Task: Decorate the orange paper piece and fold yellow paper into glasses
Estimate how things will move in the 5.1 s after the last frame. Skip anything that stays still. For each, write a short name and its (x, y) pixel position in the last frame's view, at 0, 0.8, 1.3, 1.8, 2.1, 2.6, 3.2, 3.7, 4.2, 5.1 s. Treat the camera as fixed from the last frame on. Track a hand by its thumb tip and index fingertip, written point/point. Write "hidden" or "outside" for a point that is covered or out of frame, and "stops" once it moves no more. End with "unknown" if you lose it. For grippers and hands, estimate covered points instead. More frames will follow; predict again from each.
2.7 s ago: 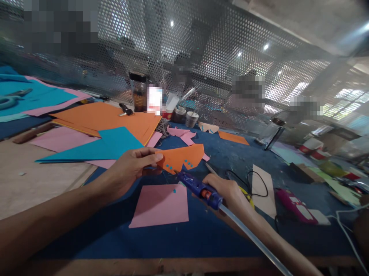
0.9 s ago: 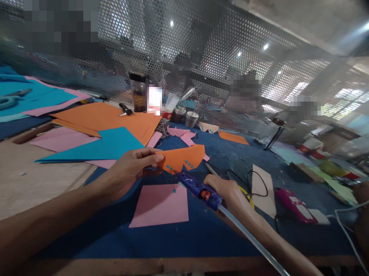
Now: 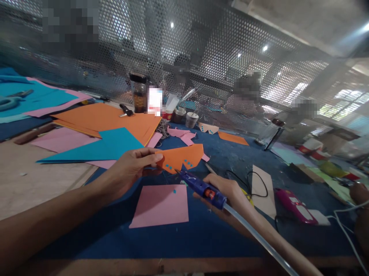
blue hot glue gun: (204, 189) (206, 190) (198, 199) (197, 200) (199, 198) (208, 192) (205, 188) (202, 190) (200, 190) (201, 192)
right hand: (204, 196)/(204, 194) (198, 200)/(206, 197) (201, 206)/(209, 207) (201, 206)/(208, 207) (201, 206)/(208, 206) (201, 204)/(213, 205) (199, 195)/(205, 196) (206, 197)/(203, 193) (204, 196)/(200, 195) (205, 197)/(200, 195)

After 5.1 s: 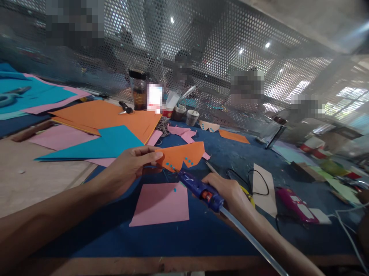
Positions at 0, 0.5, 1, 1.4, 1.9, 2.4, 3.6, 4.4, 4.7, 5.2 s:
orange paper cutout with blue dots: (180, 154) (180, 154) (180, 154) (181, 153) (174, 148) (171, 146) (172, 149) stops
blue hot glue gun: (202, 191) (201, 191) (201, 191) (202, 191) (211, 187) (198, 204) (199, 194) (201, 188) stops
left hand: (164, 153)/(162, 156) (165, 153)/(162, 156) (165, 153)/(162, 156) (165, 153)/(162, 156) (161, 147)/(159, 148) (158, 144)/(155, 144) stops
right hand: (206, 195)/(200, 193) (208, 197)/(200, 194) (207, 198)/(200, 196) (207, 198)/(200, 196) (211, 192)/(206, 189) (208, 208)/(200, 199) (215, 199)/(201, 189) (215, 198)/(204, 185) (215, 198)/(204, 184) (212, 198)/(202, 183)

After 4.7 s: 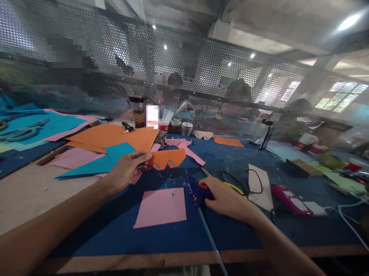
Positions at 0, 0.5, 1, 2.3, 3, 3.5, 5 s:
orange paper cutout with blue dots: (168, 158) (168, 158) (169, 158) (173, 164) (173, 167) (173, 165) (173, 162)
left hand: (155, 155)/(152, 156) (154, 155)/(153, 156) (156, 156)/(154, 157) (160, 158)/(161, 159) (161, 159)/(165, 162) (160, 159)/(163, 159) (161, 162)/(160, 158)
right hand: (209, 199)/(199, 187) (206, 199)/(197, 186) (206, 199)/(197, 185) (190, 158)/(189, 160) (191, 161)/(189, 163) (191, 160)/(190, 158) (191, 162)/(191, 157)

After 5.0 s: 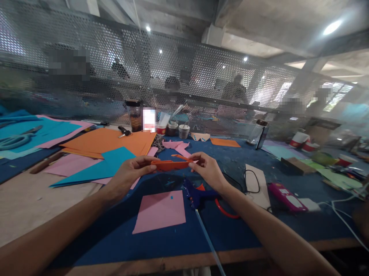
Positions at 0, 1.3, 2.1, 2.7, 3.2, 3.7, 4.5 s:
orange paper cutout with blue dots: (171, 165) (173, 166) (182, 150) (191, 137) (188, 135) stops
left hand: (159, 166)/(159, 161) (159, 161)/(161, 156) (168, 145)/(169, 142) (173, 152)/(172, 147) (179, 155)/(181, 147) (181, 152)/(181, 146) (179, 148)/(179, 143)
right hand: (189, 164)/(189, 159) (190, 163)/(187, 157) (198, 149)/(195, 147) (201, 134)/(201, 135) (197, 131)/(198, 132) stops

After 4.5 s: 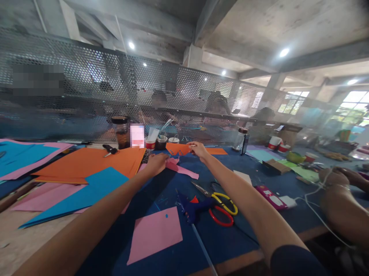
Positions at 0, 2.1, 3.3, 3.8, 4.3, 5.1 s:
right hand: (186, 144)/(187, 144) (178, 147)/(180, 147) (178, 147)/(179, 147) (185, 145)/(187, 143) (202, 165)/(198, 167) (206, 190)/(204, 193)

